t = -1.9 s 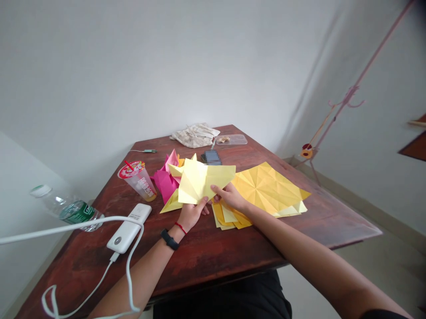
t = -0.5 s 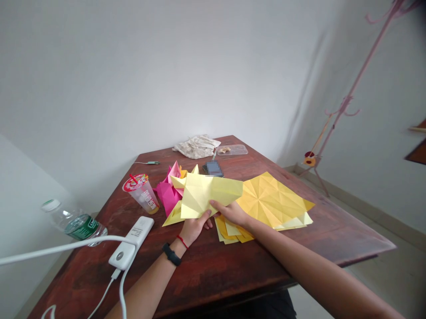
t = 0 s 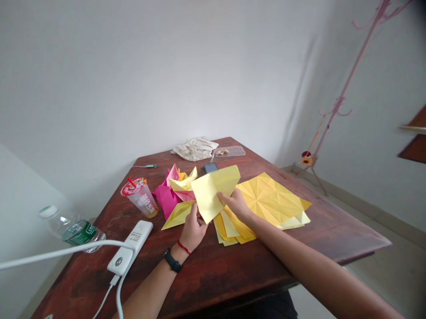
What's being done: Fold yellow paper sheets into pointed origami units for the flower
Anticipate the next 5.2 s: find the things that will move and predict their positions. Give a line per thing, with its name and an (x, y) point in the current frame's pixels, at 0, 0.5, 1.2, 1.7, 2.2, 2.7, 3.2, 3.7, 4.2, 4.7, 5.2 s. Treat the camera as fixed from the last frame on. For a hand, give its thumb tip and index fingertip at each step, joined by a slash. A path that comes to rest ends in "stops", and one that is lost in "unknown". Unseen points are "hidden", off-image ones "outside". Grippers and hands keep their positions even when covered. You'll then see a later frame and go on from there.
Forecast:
pale yellow creased paper sheet: (214, 191) (210, 193) (205, 193) (206, 196) (205, 197) (206, 198) (204, 198) (202, 200) (205, 200) (206, 193) (205, 195)
left hand: (211, 218)/(204, 201) (207, 219)/(212, 208) (203, 207)/(186, 196) (201, 207)/(190, 198) (203, 208)/(203, 214) (203, 209)/(203, 211) (199, 205)/(202, 202) (201, 208)/(204, 203) (202, 207)/(201, 202) (205, 209)/(200, 199) (210, 213)/(208, 210)
right hand: (219, 194)/(217, 190) (217, 195)/(215, 192) (210, 204)/(207, 200) (207, 209)/(207, 204) (204, 213)/(206, 206) (207, 212)/(204, 206) (213, 198)/(209, 196) (211, 201)/(207, 197) (210, 204)/(206, 199) (215, 195)/(212, 192) (210, 202)/(208, 199)

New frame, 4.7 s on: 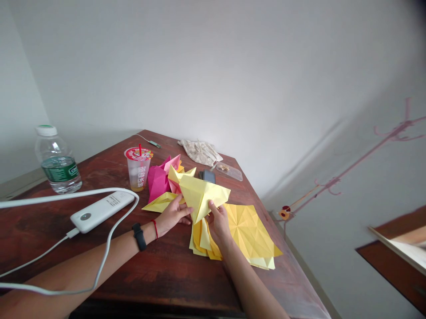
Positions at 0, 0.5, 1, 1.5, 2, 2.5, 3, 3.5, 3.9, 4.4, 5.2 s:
pale yellow creased paper sheet: (202, 196) (200, 196) (199, 195) (199, 196) (198, 198) (196, 199) (195, 198) (195, 198) (194, 195) stops
left hand: (197, 210)/(193, 198) (198, 215)/(195, 211) (193, 201)/(189, 209) (197, 211)/(190, 229) (192, 201)/(189, 201) (180, 197)/(184, 191) (176, 193)/(179, 188) (193, 209)/(190, 203) (195, 209)/(192, 205) (194, 206)/(188, 207) (195, 207)/(191, 209)
right hand: (210, 201)/(207, 198) (203, 206)/(200, 202) (197, 209)/(196, 210) (200, 211)/(195, 209) (197, 212)/(195, 204) (194, 220)/(193, 204) (195, 218)/(192, 207) (199, 218)/(191, 213) (196, 217)/(191, 209) (194, 213)/(189, 215) (191, 218)/(185, 227)

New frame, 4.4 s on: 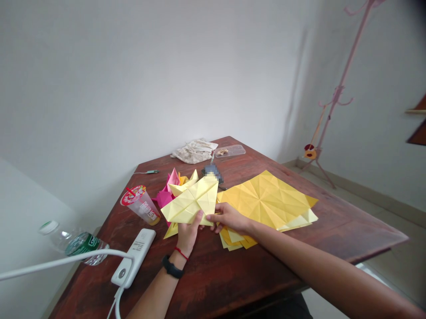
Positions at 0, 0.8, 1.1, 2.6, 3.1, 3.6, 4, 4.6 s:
pale yellow creased paper sheet: (194, 201) (197, 200) (197, 199) (204, 201) (208, 193) (204, 199) (198, 198) (198, 198)
right hand: (205, 219)/(205, 221) (204, 226)/(207, 235) (203, 227)/(206, 234) (206, 220)/(216, 234) (209, 211)/(217, 225) (206, 221)/(216, 236) (217, 197)/(222, 217) (211, 211)/(216, 222)

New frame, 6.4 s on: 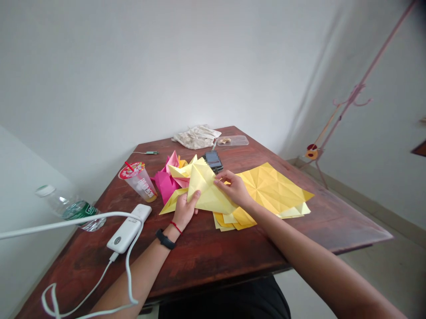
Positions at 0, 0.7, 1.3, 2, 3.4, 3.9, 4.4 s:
left hand: (201, 192)/(200, 201) (197, 190)/(196, 190) (199, 191)/(198, 198) (199, 192)/(191, 181) (202, 196)/(204, 193) (200, 194)/(198, 199) (198, 192)/(193, 191)
right hand: (215, 181)/(217, 180) (212, 184)/(215, 185) (208, 190)/(214, 190) (208, 192)/(210, 190) (209, 191)/(210, 193) (207, 195)/(206, 185) (205, 200)/(206, 176)

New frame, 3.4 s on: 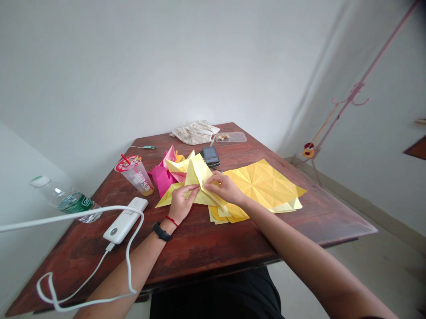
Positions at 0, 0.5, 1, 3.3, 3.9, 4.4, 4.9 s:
pale yellow creased paper sheet: (202, 183) (202, 184) (201, 184) (204, 207) (209, 189) stops
left hand: (198, 190)/(200, 188) (196, 188)/(195, 193) (194, 186)/(189, 185) (191, 184)/(192, 185) (208, 199)/(204, 190) (196, 187)/(207, 195) (207, 200)/(207, 192)
right hand: (205, 185)/(206, 187) (203, 189)/(203, 180) (201, 194)/(203, 171) (199, 200)/(200, 198) (207, 180)/(205, 180) (205, 185)/(206, 181) (211, 177)/(210, 175)

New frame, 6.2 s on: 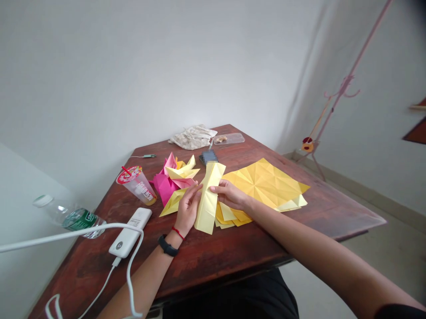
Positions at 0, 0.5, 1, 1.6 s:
pale yellow creased paper sheet: (209, 197) (206, 200) (206, 201) (210, 206)
left hand: (200, 192)/(204, 186) (197, 193)/(203, 189) (205, 196)/(206, 191) (206, 199)/(205, 189)
right hand: (210, 189)/(205, 187) (207, 189)/(207, 191) (205, 190)/(212, 198) (212, 180)/(220, 175)

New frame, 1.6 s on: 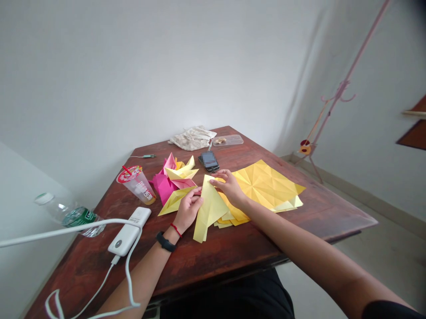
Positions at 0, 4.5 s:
pale yellow creased paper sheet: (209, 206) (202, 228)
right hand: (211, 181)/(218, 176) (201, 196)/(203, 200)

